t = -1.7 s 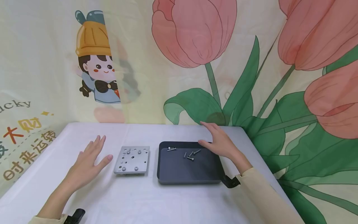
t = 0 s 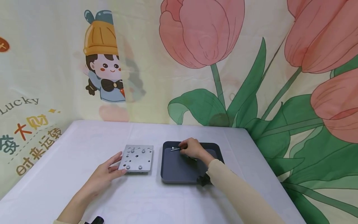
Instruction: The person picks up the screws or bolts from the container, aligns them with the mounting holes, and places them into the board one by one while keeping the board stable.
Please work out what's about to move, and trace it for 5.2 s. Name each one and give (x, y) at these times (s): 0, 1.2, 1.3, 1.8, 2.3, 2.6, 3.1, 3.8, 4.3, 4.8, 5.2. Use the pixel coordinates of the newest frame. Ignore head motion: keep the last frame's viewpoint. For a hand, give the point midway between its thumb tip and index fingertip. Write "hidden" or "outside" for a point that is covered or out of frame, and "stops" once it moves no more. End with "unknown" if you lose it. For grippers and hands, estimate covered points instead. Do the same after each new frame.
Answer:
silver screw: (175, 150) (174, 151) (175, 150) (175, 150) (174, 150) (173, 148) (158, 139) (138, 139) (131, 143) (129, 145) (129, 146)
right hand: (178, 150) (176, 152) (177, 151) (176, 149) (174, 149) (172, 147) (157, 138) (135, 138) (128, 141) (126, 143) (126, 145)

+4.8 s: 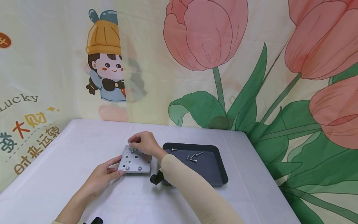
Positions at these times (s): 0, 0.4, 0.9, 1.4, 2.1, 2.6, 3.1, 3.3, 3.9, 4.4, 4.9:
silver screw: (174, 150) (174, 150) (174, 150) (174, 150) (174, 150) (174, 150) (175, 150) (175, 152) (175, 154) (174, 148) (171, 143)
right hand: (127, 144) (126, 145) (126, 147) (128, 146) (162, 138) (174, 149) (174, 151) (173, 153) (173, 155) (171, 149) (169, 145)

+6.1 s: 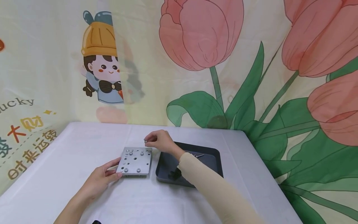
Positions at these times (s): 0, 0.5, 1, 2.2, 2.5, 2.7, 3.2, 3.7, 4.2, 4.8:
silver screw: (146, 142) (139, 146) (137, 148) stops
right hand: (143, 144) (137, 147) (135, 150) (139, 147) (157, 143) (174, 144) (196, 153) (198, 158) (195, 159) (196, 154)

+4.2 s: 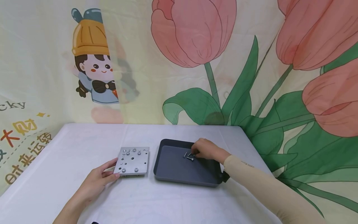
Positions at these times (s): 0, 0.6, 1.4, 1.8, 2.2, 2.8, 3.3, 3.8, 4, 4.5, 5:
silver screw: (194, 154) (192, 151) (185, 143) (178, 139) (167, 136) (153, 139) (147, 143) (144, 146) (144, 146) (144, 146) (144, 150)
right hand: (193, 156) (193, 151) (183, 141) (176, 137) (165, 134) (151, 137) (145, 142) (143, 145) (143, 146) stops

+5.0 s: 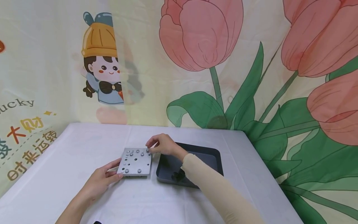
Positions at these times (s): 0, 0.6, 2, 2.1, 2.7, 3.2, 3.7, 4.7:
silver screw: (193, 157) (193, 157) (193, 157) (192, 157) (191, 155) (185, 150) (175, 145) (145, 143)
right hand: (147, 150) (175, 142) (191, 159) (191, 159) (190, 157) (183, 150) (173, 145) (142, 143)

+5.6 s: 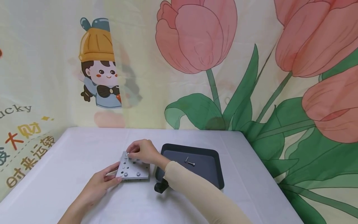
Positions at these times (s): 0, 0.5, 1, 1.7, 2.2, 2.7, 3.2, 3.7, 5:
silver screw: (128, 156) (124, 160) (125, 162) stops
silver screw: (191, 164) (191, 164) (191, 164) (191, 164) (191, 164) (191, 164) (191, 163) (192, 163) (173, 152)
right hand: (125, 155) (121, 159) (123, 162) (151, 147) (183, 151) (192, 162) (193, 166) (193, 163) (173, 151)

